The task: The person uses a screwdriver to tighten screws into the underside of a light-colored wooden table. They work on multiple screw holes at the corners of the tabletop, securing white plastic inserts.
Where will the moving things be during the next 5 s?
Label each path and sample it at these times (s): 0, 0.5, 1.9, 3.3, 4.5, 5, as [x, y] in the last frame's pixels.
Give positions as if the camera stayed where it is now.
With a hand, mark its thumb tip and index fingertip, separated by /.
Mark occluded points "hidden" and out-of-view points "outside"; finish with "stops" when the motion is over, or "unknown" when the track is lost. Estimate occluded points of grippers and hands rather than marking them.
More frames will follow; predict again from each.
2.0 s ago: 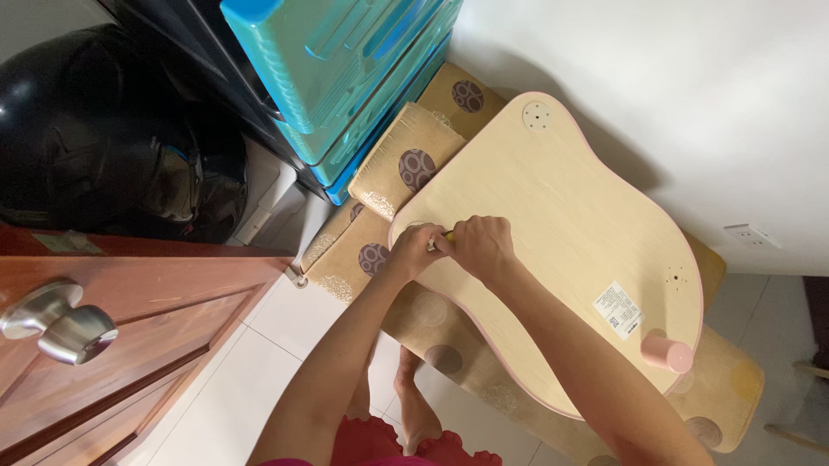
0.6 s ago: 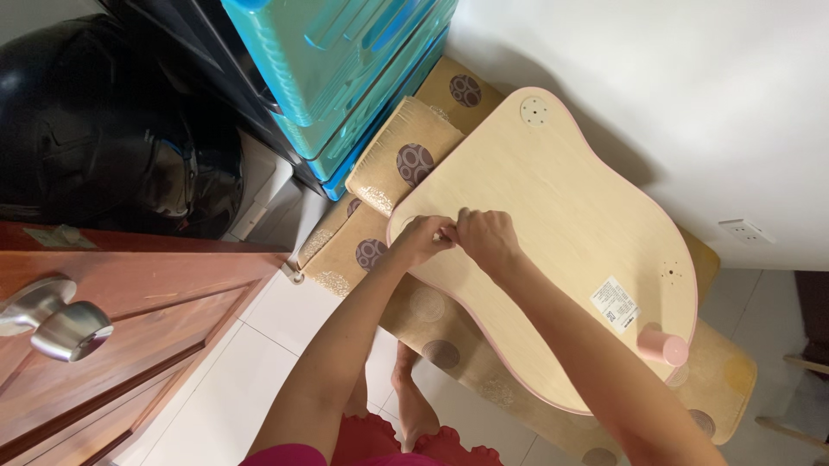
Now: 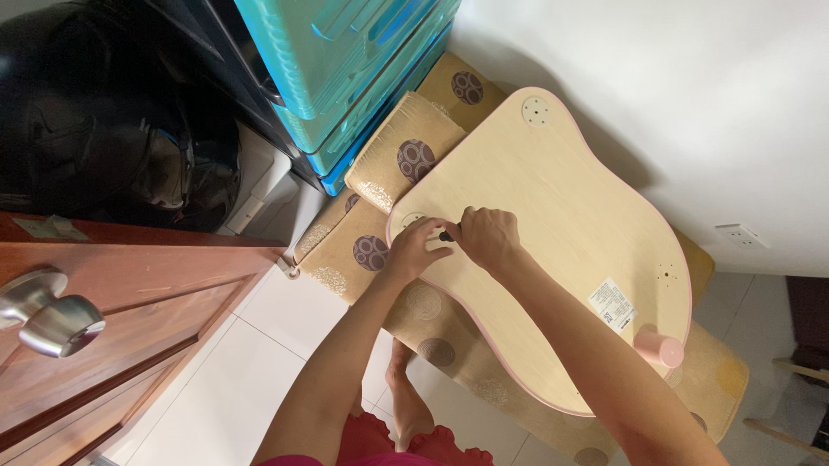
black and yellow screwdriver: [446, 236] [450, 234] [447, 234] [448, 238] [463, 98] [482, 165]
left hand: [450, 252]/[445, 223] [405, 255]/[390, 231] [417, 266]/[393, 229] [419, 276]/[393, 239] outside outside
right hand: [445, 227]/[475, 233] [459, 229]/[483, 230] [466, 240]/[458, 226] [453, 237]/[458, 232] [502, 162]/[466, 146] [489, 279]/[491, 222]

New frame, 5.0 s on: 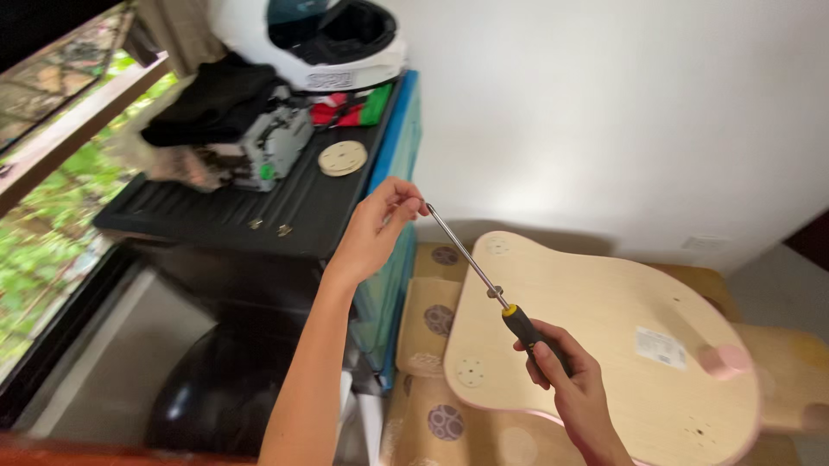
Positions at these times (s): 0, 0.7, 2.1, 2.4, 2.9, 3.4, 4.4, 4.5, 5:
black and yellow screwdriver: [505, 306] [708, 331] [577, 409] [574, 380] [561, 365] [546, 353] stops
small metal screw: [426, 205] [706, 188] [537, 373] [527, 389] [532, 373] [534, 371] hidden hidden hidden
left hand: [415, 203]/[418, 205] [702, 186]/[699, 190] [537, 363]/[540, 367] [529, 391]/[530, 390] [533, 400]/[531, 391] [539, 401]/[536, 389] [553, 368]/[547, 361] stops
right hand: [537, 347]/[524, 326] [744, 387]/[723, 357] [587, 425]/[586, 427] [584, 390]/[588, 385] [578, 369]/[579, 370] [564, 361]/[557, 354] [546, 360]/[556, 350] [553, 356]/[550, 342] [544, 352]/[546, 337]

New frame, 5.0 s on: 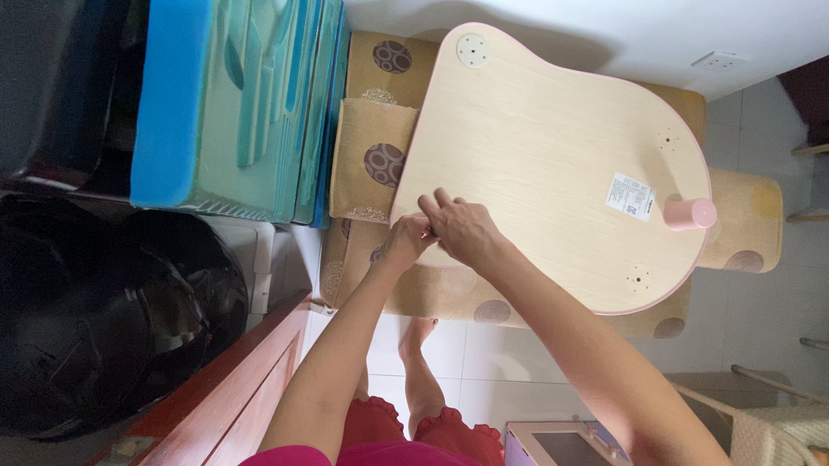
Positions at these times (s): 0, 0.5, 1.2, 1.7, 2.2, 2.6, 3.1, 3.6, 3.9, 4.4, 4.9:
right hand: [426, 231]/[433, 209] [437, 233]/[443, 212] [438, 228]/[450, 216] [436, 233]/[451, 217] [438, 237]/[448, 219] [434, 242]/[449, 225] [436, 238]/[457, 232] [438, 231]/[456, 216] [436, 227]/[463, 237] [441, 235]/[449, 218] [440, 241]/[443, 218]

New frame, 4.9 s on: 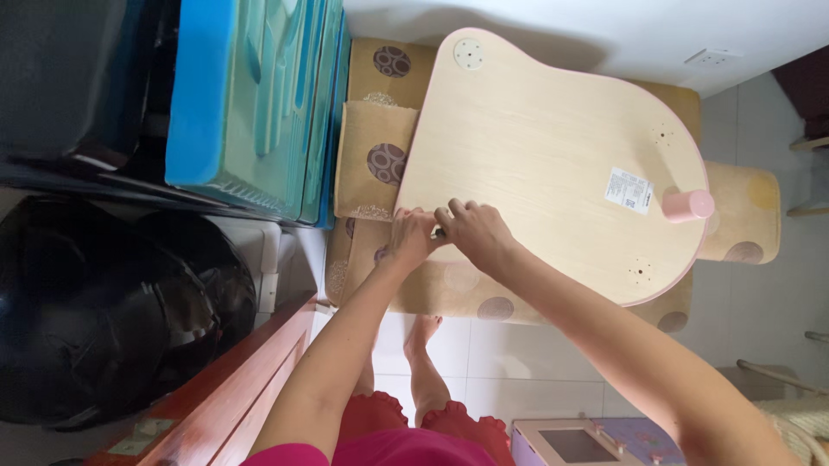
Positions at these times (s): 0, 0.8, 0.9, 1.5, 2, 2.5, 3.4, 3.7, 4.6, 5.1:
right hand: [451, 235]/[452, 213] [449, 227]/[458, 223] [440, 227]/[460, 221] [452, 231]/[459, 214] [457, 231]/[456, 212] [449, 230]/[449, 216] [448, 225]/[456, 216] [441, 235]/[459, 224] [427, 243]/[458, 238] [435, 243]/[448, 228]

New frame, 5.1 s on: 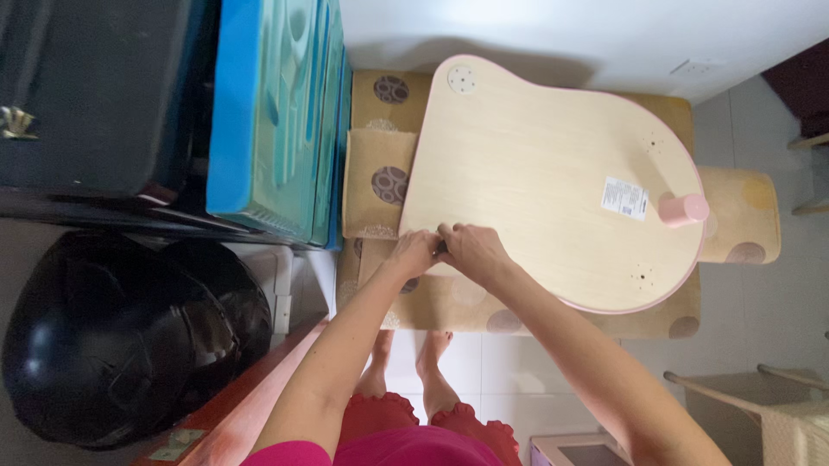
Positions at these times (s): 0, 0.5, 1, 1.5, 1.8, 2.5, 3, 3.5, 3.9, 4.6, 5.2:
black and yellow screwdriver: [440, 246] [466, 220] [370, 131] [297, 125] [310, 67] [655, 118] [648, 118] [620, 94] [620, 92] [626, 91] [635, 90]
round white plastic mounting plate: hidden outside outside outside outside [672, 93] [664, 108] [660, 81] [683, 69] [701, 61] [650, 190]
left hand: [448, 255]/[441, 244] [427, 232]/[413, 192] outside outside outside [583, 112]/[596, 72] [589, 132]/[587, 127] [582, 108]/[578, 106] [598, 110]/[593, 89] [603, 110]/[598, 93] [607, 115]/[601, 87]
right hand: [439, 256]/[450, 241] [494, 223]/[506, 210] [354, 238]/[335, 179] [300, 240]/[273, 188] [300, 180]/[287, 133] [612, 129]/[604, 145] [636, 138]/[635, 127] [612, 112]/[619, 106] [613, 110]/[621, 99] [614, 107]/[625, 104] [622, 104]/[630, 107]

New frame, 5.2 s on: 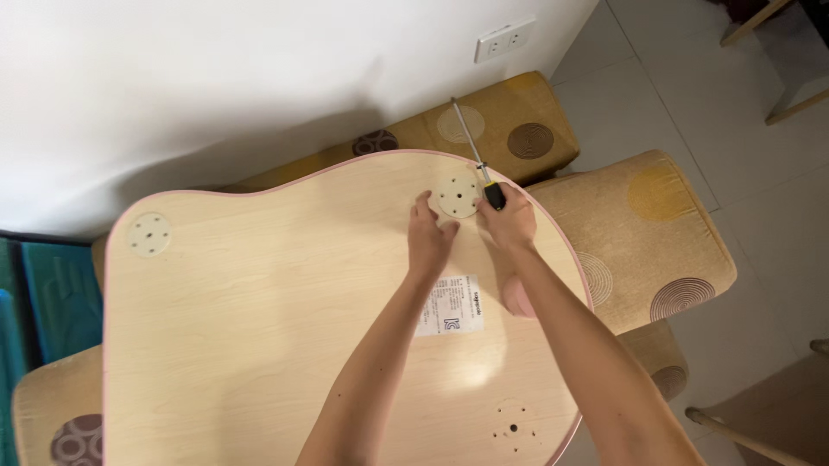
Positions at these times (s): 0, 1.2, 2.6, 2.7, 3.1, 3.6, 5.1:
black and yellow screwdriver: [486, 176] hidden hidden hidden hidden hidden outside

